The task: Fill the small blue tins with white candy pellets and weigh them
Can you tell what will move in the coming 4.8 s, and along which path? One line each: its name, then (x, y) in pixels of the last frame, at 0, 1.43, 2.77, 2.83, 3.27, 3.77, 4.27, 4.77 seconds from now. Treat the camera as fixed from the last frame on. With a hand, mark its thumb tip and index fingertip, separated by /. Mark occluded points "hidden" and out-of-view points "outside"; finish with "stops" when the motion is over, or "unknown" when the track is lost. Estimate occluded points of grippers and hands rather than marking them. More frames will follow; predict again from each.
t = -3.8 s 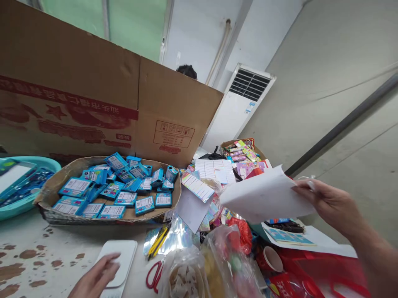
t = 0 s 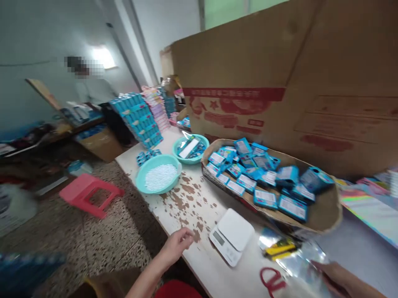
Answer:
small blue tin: hidden hidden (202, 160) (199, 165) (185, 185) (190, 208) (158, 174) (157, 176)
handful of white candy pellets: hidden hidden (161, 180) (161, 178) (160, 178) (159, 179) (148, 165) (148, 166)
left hand: (192, 238)/(193, 238) (170, 184)/(172, 186) (163, 174)/(164, 174) (163, 173)/(163, 173) unknown

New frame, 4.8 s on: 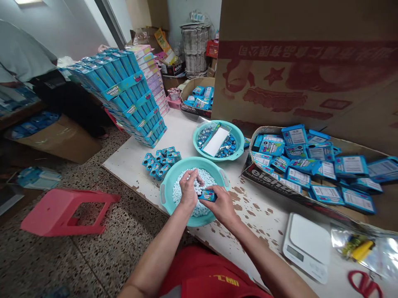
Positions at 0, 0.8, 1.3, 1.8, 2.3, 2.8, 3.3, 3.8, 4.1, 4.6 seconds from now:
small blue tin: (207, 195) (205, 191) (223, 191) (216, 190) (213, 191) (202, 193) (203, 192) (204, 192) (202, 192) (199, 189)
left hand: (197, 170)/(197, 178) (193, 169)/(196, 173) (189, 172)/(194, 178) (214, 210)/(213, 206) (199, 192)/(196, 198) (189, 173)/(189, 174) (193, 169)/(192, 171) (194, 168)/(194, 174) (195, 169)/(193, 174) (197, 171)/(195, 179)
right hand: (202, 199)/(205, 190) (200, 194)/(204, 186) (217, 194)/(221, 186) (213, 189)/(217, 184) (209, 190)/(215, 185) (198, 196)/(200, 189) (201, 194)/(201, 188) (202, 194)/(204, 187) (202, 194)/(204, 187) (199, 194)/(202, 185)

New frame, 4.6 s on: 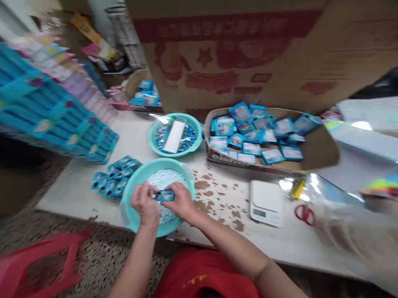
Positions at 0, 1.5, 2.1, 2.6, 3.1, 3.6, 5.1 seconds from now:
small blue tin: (164, 196) hidden (280, 196) stops
small blue tin: hidden hidden (206, 182) (171, 197) (170, 195) (169, 199) (182, 185)
left hand: (148, 182)/(149, 191) (188, 193)/(185, 196) (163, 188)/(164, 190) (145, 180)/(148, 185) (143, 177)/(149, 184) (145, 176)/(150, 181) (183, 209)/(183, 211)
right hand: (162, 202)/(164, 192) (222, 147)/(229, 145) (201, 187)/(204, 179) (170, 204)/(169, 195) (170, 201)/(169, 192) (169, 201)/(168, 193) (178, 190)/(183, 181)

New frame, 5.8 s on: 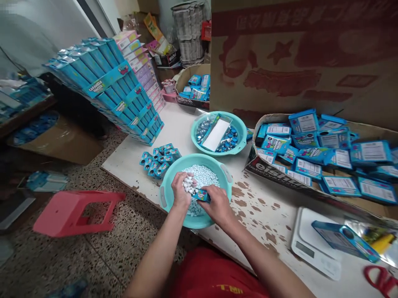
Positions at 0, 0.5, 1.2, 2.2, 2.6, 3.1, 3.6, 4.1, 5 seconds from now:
small blue tin: (343, 239) (343, 239) (343, 239) (343, 239) (343, 239) (343, 239) (343, 239) (343, 239) (358, 238)
small blue tin: (201, 195) (205, 189) (204, 188) (336, 267) outside outside outside outside outside
left hand: (187, 172)/(187, 177) (193, 165)/(193, 174) (196, 164)/(194, 171) (327, 193)/(311, 205) outside/(378, 214) outside/(382, 217) outside/(378, 213) (311, 196)/(307, 202) (365, 227)/(382, 239)
right hand: (200, 199)/(200, 191) (202, 194)/(203, 185) (202, 193)/(203, 183) (327, 267)/(332, 263) outside outside outside outside (389, 251)/(386, 245)

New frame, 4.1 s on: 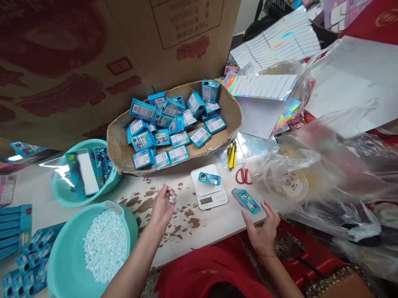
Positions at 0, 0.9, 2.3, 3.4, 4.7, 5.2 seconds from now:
left hand: (169, 183)/(170, 190) (200, 179)/(209, 179) (105, 230)/(102, 230) (136, 212)/(135, 212) (198, 173)/(192, 176) (179, 198)/(178, 200)
right hand: (245, 211)/(259, 203) (215, 182)/(214, 178) (221, 169)/(220, 171) (206, 179)/(204, 177) (243, 195)/(241, 193) (233, 198)/(232, 196)

